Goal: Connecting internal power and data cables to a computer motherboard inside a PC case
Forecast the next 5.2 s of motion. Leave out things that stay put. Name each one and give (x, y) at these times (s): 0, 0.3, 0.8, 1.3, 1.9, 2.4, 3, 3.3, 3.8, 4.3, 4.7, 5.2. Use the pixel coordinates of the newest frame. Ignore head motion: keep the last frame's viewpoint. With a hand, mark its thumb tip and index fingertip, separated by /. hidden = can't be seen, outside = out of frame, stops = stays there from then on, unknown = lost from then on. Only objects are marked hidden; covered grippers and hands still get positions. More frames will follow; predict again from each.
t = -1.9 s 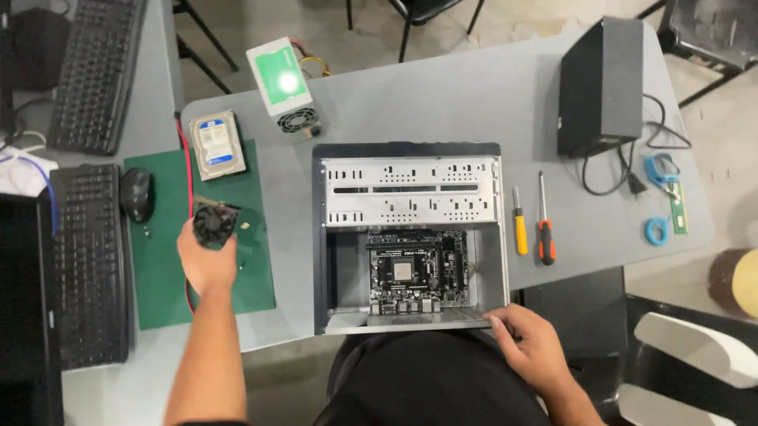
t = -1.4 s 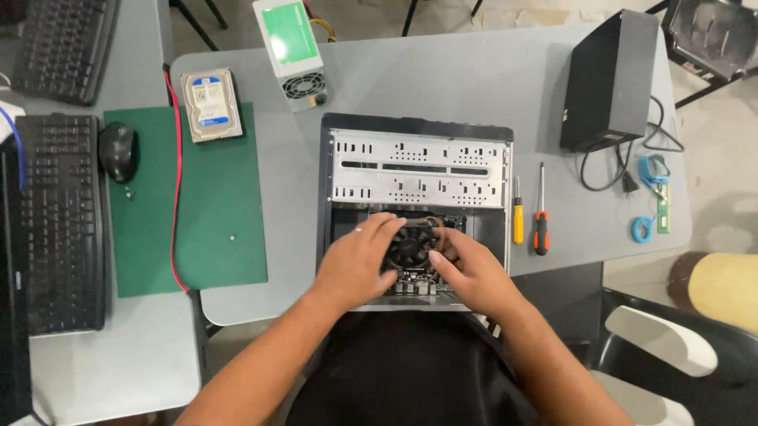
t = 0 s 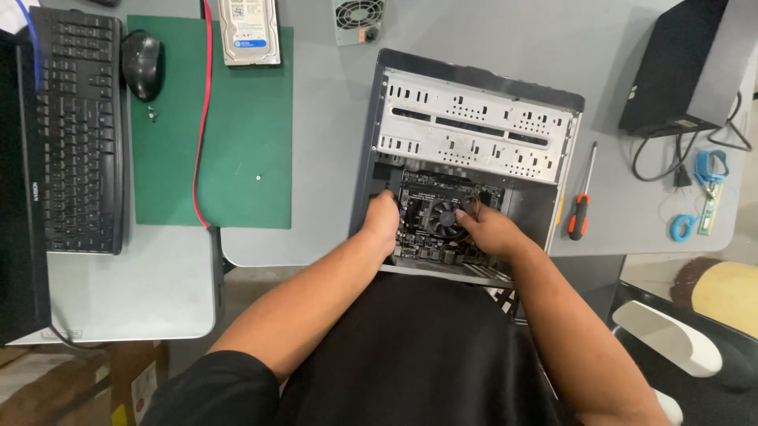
left hand: (393, 196)/(399, 200) (393, 197)/(407, 210) (401, 191)/(412, 209) (405, 189)/(412, 205) (400, 190)/(410, 205) (409, 207)/(412, 212) (410, 209)/(410, 215) (441, 213)/(433, 214) (410, 205)/(411, 209) (412, 211)/(413, 217) (413, 210)/(415, 218) (414, 205)/(419, 212)
right hand: (458, 209)/(467, 223) (441, 210)/(455, 227) (443, 211)/(461, 224) (446, 214)/(460, 225) (447, 223)/(460, 229) (464, 226)/(460, 221) stops

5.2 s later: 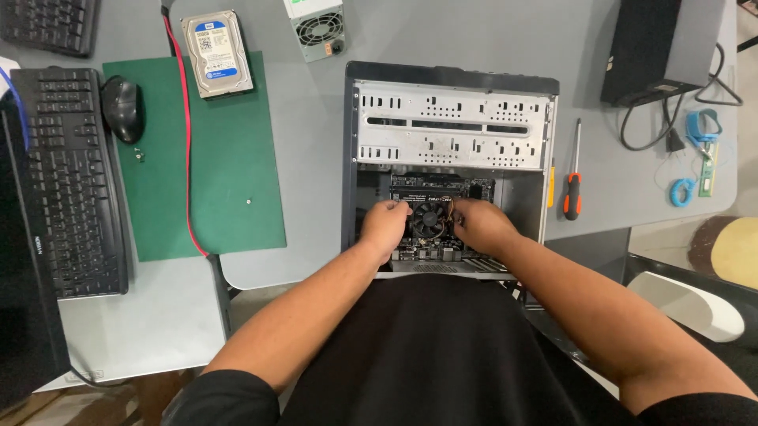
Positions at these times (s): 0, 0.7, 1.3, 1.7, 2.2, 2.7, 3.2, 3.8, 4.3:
black CPU cooler fan: (429, 219) (429, 219) (436, 218) (450, 215) (462, 211) (455, 216) (451, 217) (439, 220) (449, 218)
left hand: (405, 207)/(411, 212) (411, 216)/(412, 225) (448, 226)/(453, 211) (457, 229)/(454, 215) (478, 222)/(466, 206) (467, 224)/(457, 205) (459, 224)/(458, 211) (449, 224)/(447, 214) (459, 219)/(459, 215)
right hand: (455, 226)/(455, 222) (457, 225)/(455, 219) (461, 223)/(457, 214) (494, 207)/(483, 204) (579, 232)/(567, 225) (582, 231)/(570, 226) (587, 227)/(575, 223) (586, 224)/(575, 220) (582, 228)/(570, 225)

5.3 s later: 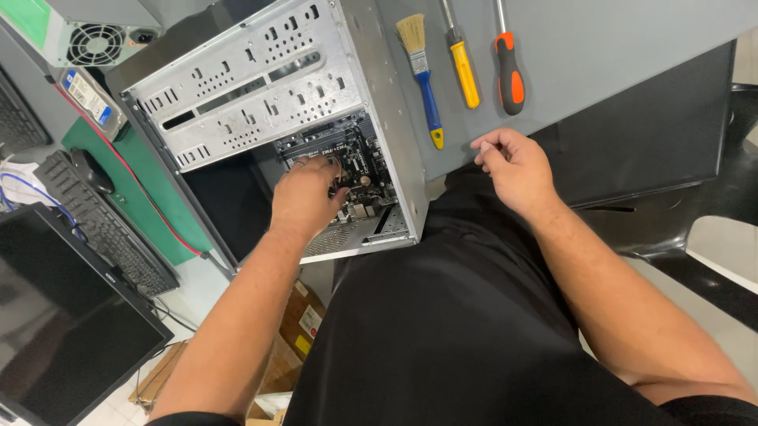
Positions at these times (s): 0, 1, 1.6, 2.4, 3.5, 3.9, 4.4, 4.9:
black CPU cooler fan: (327, 185) (326, 180) (326, 181) (330, 178) (336, 177) (331, 174) (323, 181) (307, 190)
left hand: (343, 191)/(337, 177) (343, 176)/(341, 167) (350, 176)/(353, 172) (345, 175)/(344, 168) (350, 180)/(344, 176) (350, 175)/(345, 173) (309, 178)/(315, 162) (230, 196)/(261, 194)
right hand: (488, 146)/(474, 147) (483, 151)/(473, 151) (485, 153)/(473, 153) (488, 151)/(478, 152) (487, 157)/(476, 158) (366, 200)/(347, 186) (364, 168)/(366, 157) (352, 173)/(351, 164)

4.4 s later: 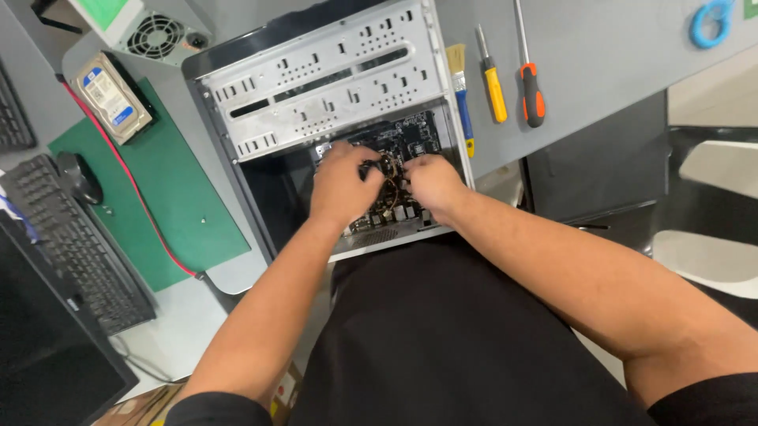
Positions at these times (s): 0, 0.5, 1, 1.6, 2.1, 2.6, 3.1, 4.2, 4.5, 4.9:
black CPU cooler fan: (373, 180) (362, 186) (359, 189) (371, 183) (373, 183) (368, 183) (371, 182) (365, 186) (364, 185) (359, 188)
left hand: (375, 167)/(377, 157) (298, 182)/(312, 190) (303, 190)/(320, 198) (325, 194)/(339, 198) (327, 206)/(338, 212) (320, 196)/(338, 208) (333, 189)/(347, 194) (327, 191)/(341, 201) stops
right hand: (408, 172)/(404, 165) (395, 177)/(390, 171) (389, 189)/(386, 180) (394, 182)/(400, 178) (398, 182)/(400, 176) (396, 181)/(395, 175) (388, 187)/(387, 178) (377, 177)/(390, 191) (373, 173)/(384, 173) (403, 151)/(421, 160)

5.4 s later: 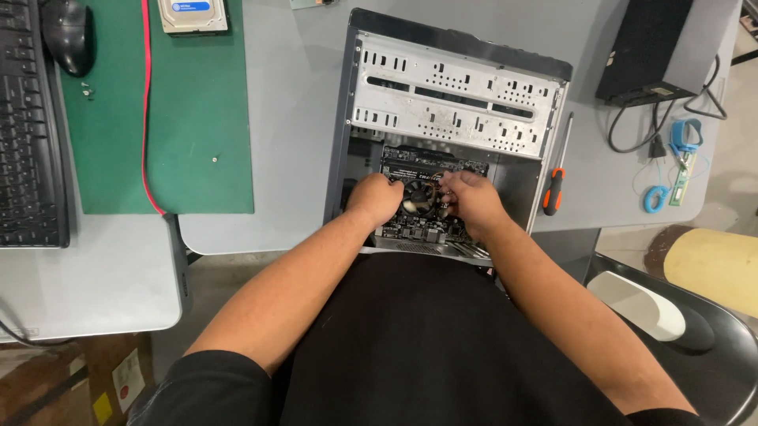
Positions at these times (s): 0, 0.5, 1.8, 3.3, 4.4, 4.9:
left hand: (401, 190)/(394, 209) (405, 188)/(397, 203) (377, 192)/(378, 188) (373, 189)/(365, 189) stops
right hand: (446, 174)/(440, 182) (452, 204)/(459, 197) (463, 237)/(467, 243) (431, 225)/(431, 222) (418, 221)/(423, 224) (418, 221)/(436, 215)

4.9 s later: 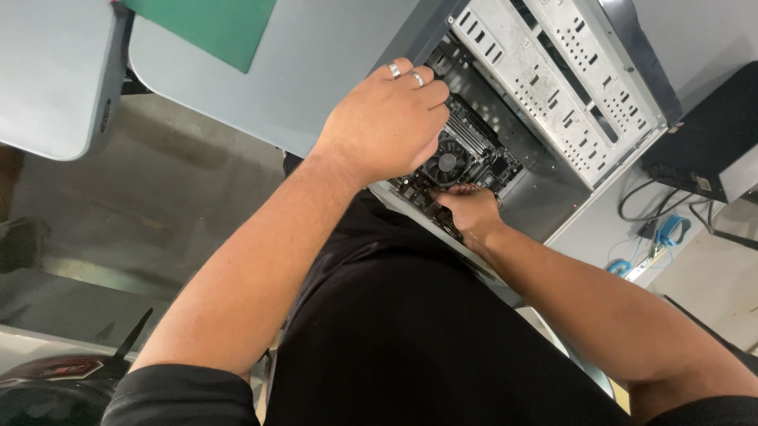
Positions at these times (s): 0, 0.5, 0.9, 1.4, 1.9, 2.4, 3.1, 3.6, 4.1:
red SATA cable: outside outside outside outside outside outside outside outside (669, 327)
left hand: (435, 133)/(420, 128) (435, 133)/(421, 130) (438, 120)/(435, 119) outside outside (353, 42)/(409, 43) (593, 307)/(567, 303) (581, 347)/(551, 348) (422, 309)/(415, 318)
right hand: (432, 192)/(457, 197) (430, 194)/(438, 193) (438, 193)/(443, 198) (482, 221)/(475, 217) (487, 220)/(470, 216) (536, 197)/(532, 140) (642, 298)/(599, 317) (735, 287)/(702, 319) outside/(721, 286)

